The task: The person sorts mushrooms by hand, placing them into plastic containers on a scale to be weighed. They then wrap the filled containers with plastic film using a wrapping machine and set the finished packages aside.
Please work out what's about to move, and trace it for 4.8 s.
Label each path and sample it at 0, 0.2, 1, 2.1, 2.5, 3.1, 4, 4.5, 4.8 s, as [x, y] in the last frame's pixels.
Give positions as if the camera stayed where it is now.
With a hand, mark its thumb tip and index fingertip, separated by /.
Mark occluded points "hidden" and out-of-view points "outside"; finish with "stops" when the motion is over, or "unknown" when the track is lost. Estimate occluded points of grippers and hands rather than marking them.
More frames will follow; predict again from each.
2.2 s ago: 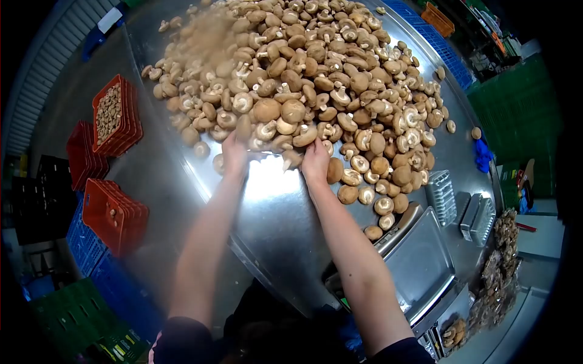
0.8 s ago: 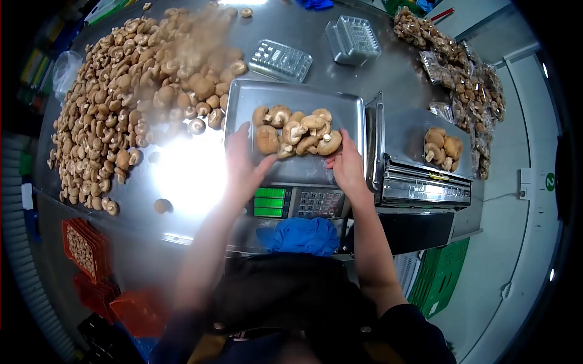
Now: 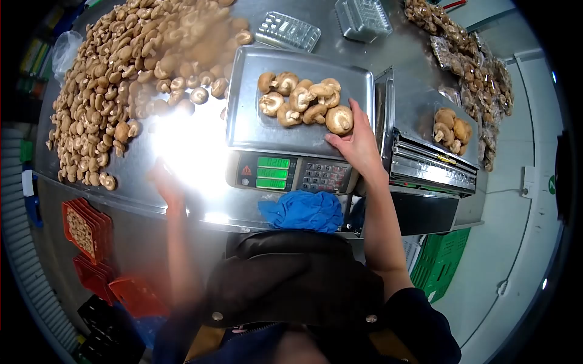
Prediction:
clear tray of brown mushrooms: [452, 131] [452, 131] [452, 131] [452, 131] [452, 131] [452, 131] [452, 131] [452, 131] [460, 152]
sheet of clear plastic film: hidden hidden hidden hidden hidden [432, 168] [442, 174] [482, 121] [452, 144]
left hand: [177, 166]/[160, 157] [176, 161]/[158, 157] [182, 133]/[166, 121] [254, 77]/[254, 62] [294, 83]/[288, 73] [405, 101]/[401, 87] [427, 167]/[442, 160] [481, 95]/[475, 76] [453, 156]/[447, 140]
right hand: [333, 136]/[351, 101] [332, 134]/[349, 103] [337, 137]/[337, 120] [286, 105]/[287, 76] [326, 91]/[336, 78] [481, 166]/[484, 160] [475, 183]/[475, 177] [517, 148]/[518, 134] [478, 165]/[480, 156]

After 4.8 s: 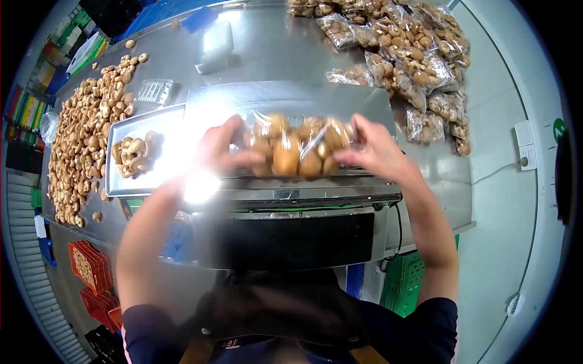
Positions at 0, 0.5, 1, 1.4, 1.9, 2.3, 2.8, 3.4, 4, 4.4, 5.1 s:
clear tray of brown mushrooms: [293, 146] [286, 241] [260, 288] [247, 345] [229, 306] outside hidden hidden hidden hidden hidden
clear tray of brown mushrooms: [133, 155] [133, 155] [133, 155] [133, 155] [133, 155] [133, 155] [134, 154] [243, 116] [295, 125] [295, 125] [296, 241]
sheet of clear plastic film: [293, 138] [286, 236] [260, 287] [249, 340] [232, 301] outside hidden hidden hidden hidden hidden
sheet of clear plastic film: hidden hidden hidden hidden hidden hidden hidden [258, 185] [293, 186] [301, 122] [297, 229]
left hand: [257, 159]/[238, 140] [235, 228]/[234, 236] [210, 273]/[211, 283] [234, 313]/[228, 305] [222, 273]/[258, 303] [116, 202]/[118, 195] [116, 171]/[117, 158] [200, 135]/[202, 115] [218, 184]/[238, 166] [117, 107]/[137, 101] [258, 246]/[251, 226]
right hand: [337, 153]/[354, 135] [336, 232]/[337, 227] [306, 274]/[306, 284] [224, 321]/[221, 319] [252, 323]/[244, 293] [352, 31]/[334, 32] [155, 149]/[159, 126] [297, 118]/[294, 83] [369, 182]/[356, 172] [465, 128]/[441, 110] [335, 248]/[347, 233]

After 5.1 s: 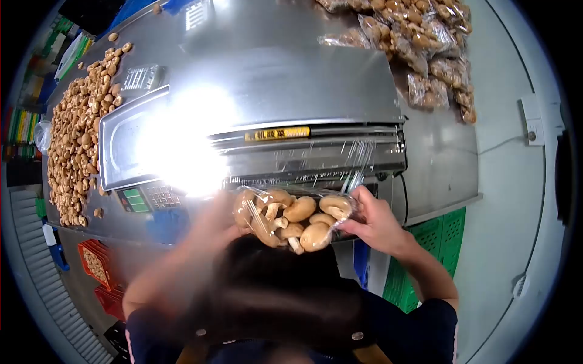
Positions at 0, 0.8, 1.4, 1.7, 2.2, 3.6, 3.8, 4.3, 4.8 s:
clear tray of brown mushrooms: [291, 218] [263, 268] [261, 337] [262, 308] hidden hidden hidden hidden hidden
clear plastic mushroom tray: hidden hidden hidden hidden hidden [117, 89] [98, 97] [103, 208] [94, 145]
sheet of clear plastic film: [293, 205] [263, 268] [264, 327] [265, 300] hidden hidden hidden hidden hidden
left hand: [252, 226]/[243, 205] [232, 258]/[234, 263] [256, 325]/[290, 307] [280, 289]/[307, 300] [130, 233]/[135, 227] [73, 180]/[65, 180] [72, 181]/[69, 176] [94, 219]/[97, 217] [88, 155]/[89, 152]
right hand: [336, 224]/[348, 207] [307, 259]/[311, 261] [245, 303]/[246, 293] [306, 290]/[290, 285] [480, 68]/[445, 35] [121, 96]/[119, 74] [96, 89]/[95, 83] [104, 203]/[108, 195] [100, 134]/[101, 133]

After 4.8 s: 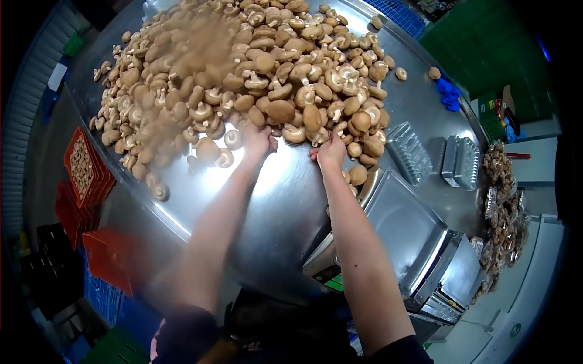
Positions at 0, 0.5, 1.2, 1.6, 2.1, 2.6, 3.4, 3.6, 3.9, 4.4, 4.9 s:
clear plastic mushroom tray: [294, 130] [287, 160] [393, 245] [403, 260] [403, 260] [403, 260] [403, 260] [397, 253] [415, 262] [467, 278] [466, 286]
left hand: [268, 126]/[273, 125] [251, 166]/[244, 148] [364, 245]/[368, 227] [371, 246]/[372, 223] [401, 273]/[413, 245] [324, 219]/[320, 200] [359, 247]/[371, 224] [355, 243]/[363, 219] [376, 261]/[385, 234] [456, 278]/[462, 260] [453, 285]/[459, 272]
right hand: [327, 140]/[322, 133] [325, 172]/[327, 160] [409, 263]/[417, 253] [419, 280]/[430, 269] [386, 271]/[421, 249] [427, 280]/[442, 269] [414, 261]/[424, 244] [427, 253]/[430, 244] [436, 267]/[442, 255] [479, 282]/[480, 275] [477, 291]/[477, 285]

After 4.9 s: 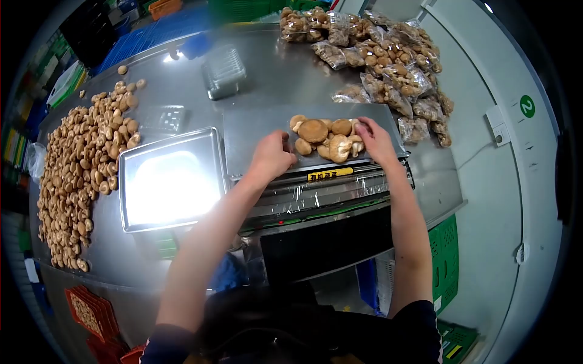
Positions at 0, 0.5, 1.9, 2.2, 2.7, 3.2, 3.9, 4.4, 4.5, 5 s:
clear plastic mushroom tray: hidden hidden [150, 121] [106, 139] [109, 254] [82, 206] [92, 216] [155, 190] stops
pair of brown mushrooms: hidden hidden hidden hidden hidden hidden [99, 206] [183, 186] stops
left hand: [290, 158]/[286, 139] [196, 158]/[201, 150] [102, 222]/[104, 219] [85, 212]/[81, 202] [104, 271]/[105, 267] [75, 220]/[75, 215] [86, 239]/[85, 231] [137, 210]/[135, 203] [142, 210]/[139, 203] [126, 172]/[130, 168]
right hand: [357, 126]/[360, 120] [220, 99]/[227, 98] [159, 135]/[159, 109] [102, 158]/[102, 122] [107, 241]/[110, 233] [89, 193]/[87, 192] [103, 213]/[102, 198] [186, 197]/[182, 177] [191, 197]/[188, 176] [183, 197]/[189, 176]

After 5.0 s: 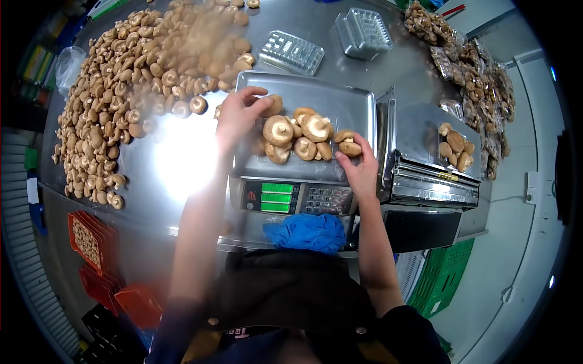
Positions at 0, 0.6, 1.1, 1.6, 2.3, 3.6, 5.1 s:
pair of brown mushrooms: [347, 143] [331, 149] hidden hidden hidden hidden hidden
left hand: [270, 100]/[267, 95] [157, 174]/[150, 164] [190, 172]/[190, 163] [293, 127]/[293, 109] [302, 136]/[291, 108] [288, 130]/[287, 106] [430, 190]/[444, 183]
right hand: [338, 154]/[351, 135] [320, 162]/[333, 136] [225, 217]/[222, 178] [323, 126]/[322, 108] [310, 143]/[309, 118] [311, 136]/[310, 111] [482, 195]/[481, 186]

